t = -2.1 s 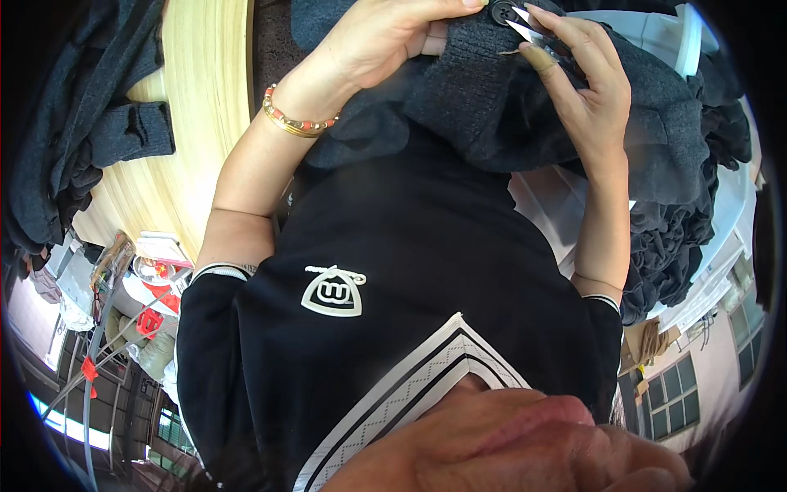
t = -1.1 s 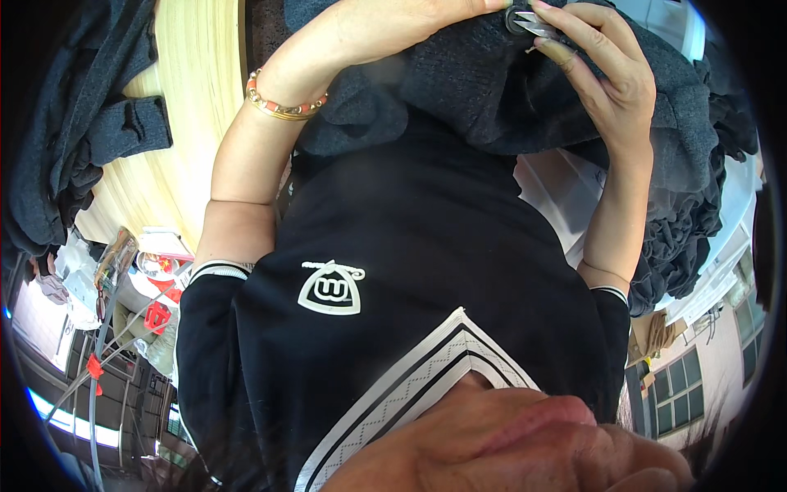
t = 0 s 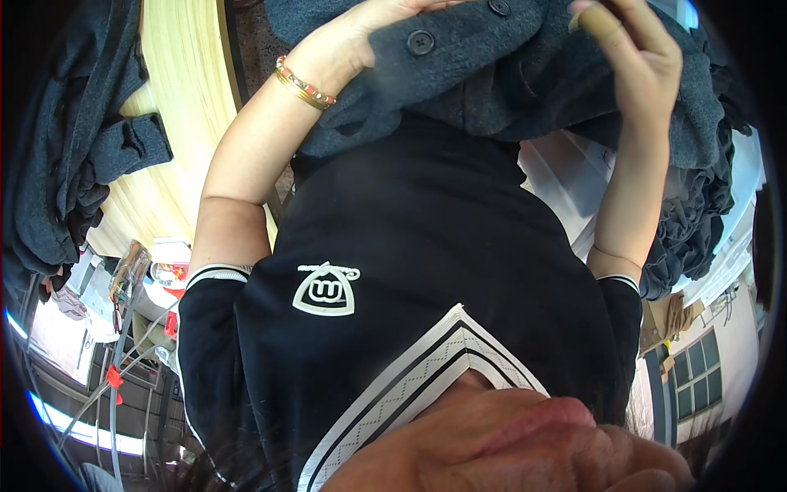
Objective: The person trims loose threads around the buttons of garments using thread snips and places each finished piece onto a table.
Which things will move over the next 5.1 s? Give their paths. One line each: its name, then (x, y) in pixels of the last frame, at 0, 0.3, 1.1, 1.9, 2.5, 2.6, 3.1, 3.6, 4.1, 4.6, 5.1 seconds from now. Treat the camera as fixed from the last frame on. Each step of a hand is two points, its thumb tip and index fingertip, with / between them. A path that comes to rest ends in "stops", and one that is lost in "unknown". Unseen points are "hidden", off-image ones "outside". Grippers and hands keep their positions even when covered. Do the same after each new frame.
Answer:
metal thread snips: (511, 22) (539, 13) outside outside outside outside outside outside (666, 30) (669, 33) hidden
dark grey buttoned cardigan: (504, 74) (510, 70) (510, 68) (498, 63) (501, 53) (500, 50) (500, 56) (495, 53) (523, 55) (530, 48) (531, 52)
left hand: outside/(515, 12) (474, 15)/(509, 12) (429, 9)/(467, 9) outside outside outside outside outside outside outside outside
right hand: (568, 7)/outside outside (586, 4)/outside outside (592, 1)/outside outside (561, 4)/outside unknown

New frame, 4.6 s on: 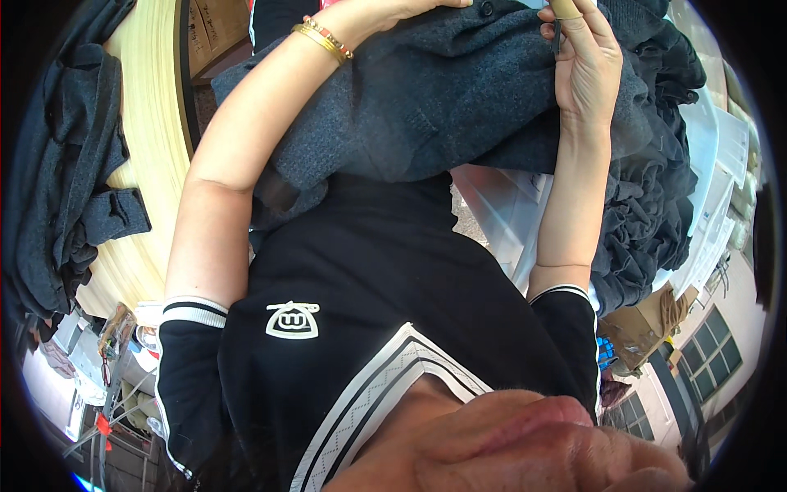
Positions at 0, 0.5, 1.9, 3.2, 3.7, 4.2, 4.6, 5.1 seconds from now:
metal thread snips: (557, 32) hidden hidden (618, 37) (593, 14) outside (554, 4) hidden
dark grey buttoned cardigan: (437, 98) (426, 106) (408, 109) (99, 404) (172, 99) (121, 165) (132, 145) (65, 204)
left hand: (467, 4)/(465, 15) outside/(457, 1) (291, 3)/outside outside unknown
right hand: outside outside (567, 3)/outside (593, 19)/outside (587, 5)/outside outside (542, 6)/outside outside

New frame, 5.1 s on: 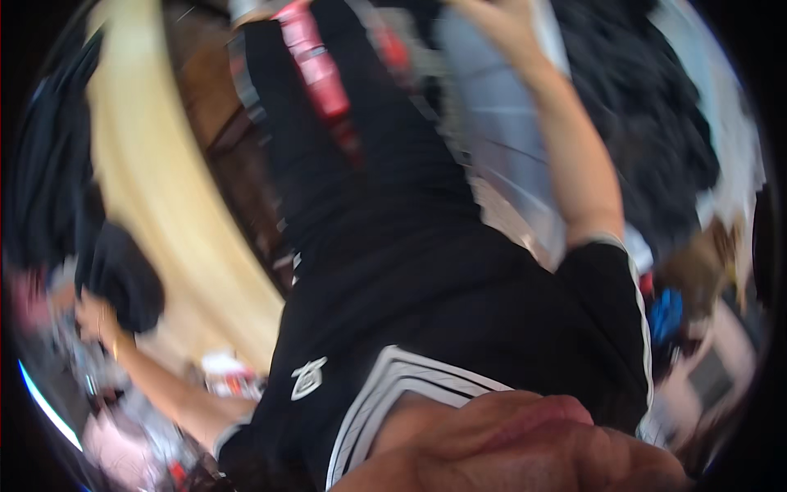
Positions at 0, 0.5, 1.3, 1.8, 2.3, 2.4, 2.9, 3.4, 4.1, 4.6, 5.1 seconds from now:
metal thread snips: hidden hidden hidden (302, 68) (248, 133) (273, 131) (589, 75) (447, 49) (368, 103) hidden hidden
dark grey buttoned cardigan: hidden hidden (565, 85) (413, 104) (404, 80) (395, 72) (401, 70) (361, 118) (354, 115) (388, 76) (360, 61)
left hand: (93, 294)/(84, 283) (200, 91)/(205, 70) (303, 61)/(312, 37) (247, 122)/(258, 82) (193, 154)/(197, 126) (193, 138)/(196, 112) (440, 109)/(460, 89) (280, 143)/(259, 121) (316, 162)/(306, 141) (306, 133)/(285, 117) (247, 132)/(262, 110)
right hand: outside (577, 34)/(589, 23) (607, 42)/(574, 17) (253, 137)/(264, 107) (233, 176)/(272, 158) (265, 165)/(308, 147) (547, 80)/(542, 64) (430, 79)/(413, 57) (366, 132)/(365, 123) outside outside

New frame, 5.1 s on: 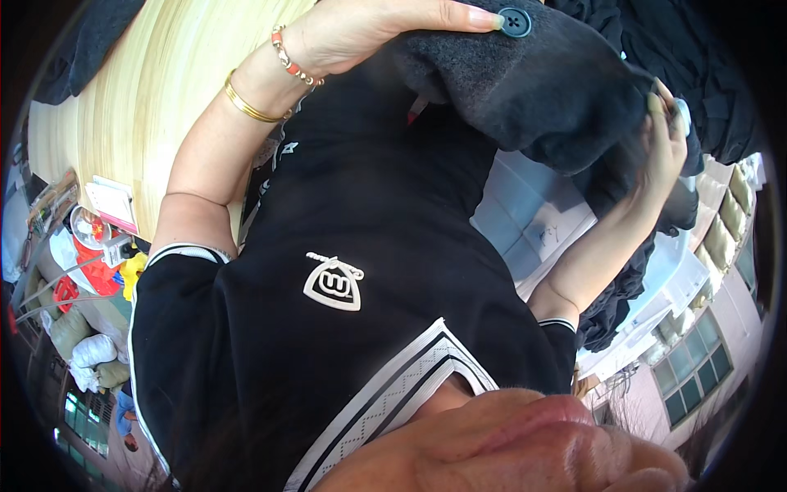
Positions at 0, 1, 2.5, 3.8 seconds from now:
metal thread snips: hidden (559, 89) (570, 90) (521, 96)
dark grey buttoned cardigan: (553, 86) (562, 119) (555, 123) (561, 112)
left hand: (479, 24)/(500, 29) (508, 62)/(520, 61) (513, 59)/(522, 68) (488, 57)/(489, 74)
right hand: (658, 102)/(660, 88) (543, 93)/(567, 66) (542, 89)/(544, 85) (519, 109)/(520, 79)

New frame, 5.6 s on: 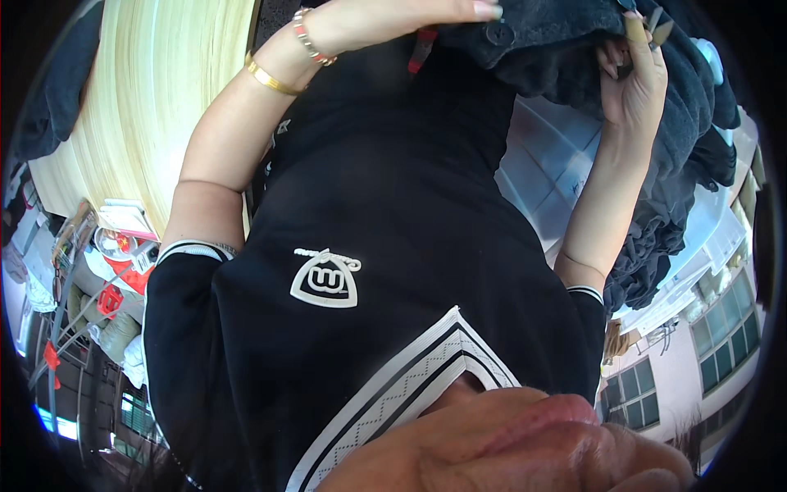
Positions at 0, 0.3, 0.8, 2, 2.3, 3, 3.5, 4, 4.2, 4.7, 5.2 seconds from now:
metal thread snips: (655, 30) (604, 5) (540, 18) (583, 22) (565, 34) (605, 54) (551, 35) (540, 23) (537, 18) stops
dark grey buttoned cardigan: (590, 55) (591, 46) (597, 44) (598, 68) (592, 77) (585, 75) (608, 68) (618, 65) (626, 72) (631, 81) (629, 79)
left hand: (480, 6)/(483, 19) outside outside (511, 6)/(510, 21) (506, 2)/(509, 10) (477, 22)/(482, 29) outside/(481, 1) outside outside outside outside
right hand: (632, 26)/(620, 8) (599, 18)/outside (526, 39)/outside (538, 37)/(540, 15) (516, 16)/(527, 14) (605, 6)/(594, 7) (529, 37)/(533, 6) (521, 29)/outside stops

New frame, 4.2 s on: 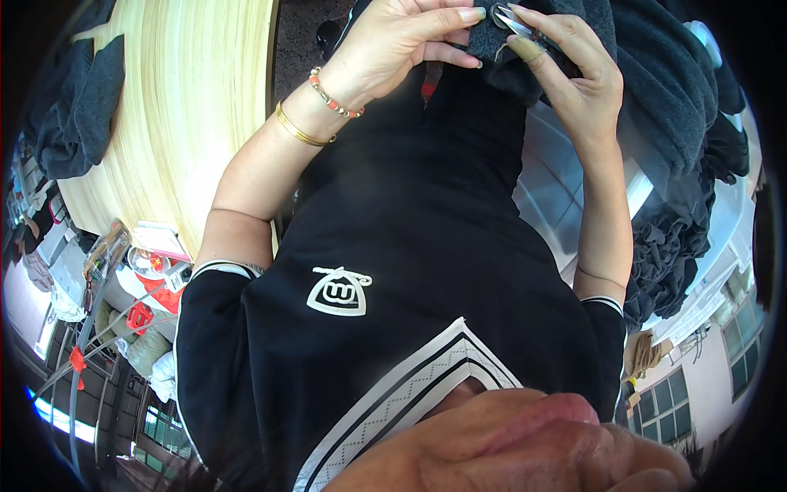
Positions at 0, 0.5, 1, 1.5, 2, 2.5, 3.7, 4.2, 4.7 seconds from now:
metal thread snips: (526, 31) (527, 35) (524, 33) (522, 33) (519, 32) (536, 51) (568, 87) (463, 185) (544, 66)
dark grey buttoned cardigan: (621, 71) (627, 79) (625, 78) (621, 77) (618, 58) (632, 103) (671, 100) hidden hidden
left hand: (457, 9)/(475, 10) (457, 5)/(475, 8) (454, 0)/(475, 2) (455, 2)/(475, 2) outside (593, 101)/(619, 87) outside unknown
right hand: (515, 40)/(518, 10) (513, 40)/(515, 11) (512, 39)/(514, 11) (506, 37)/(510, 10) (498, 38)/(498, 8) (505, 48)/(517, 4) (529, 100)/(539, 40) (457, 199)/(430, 168) (512, 72)/(517, 18)

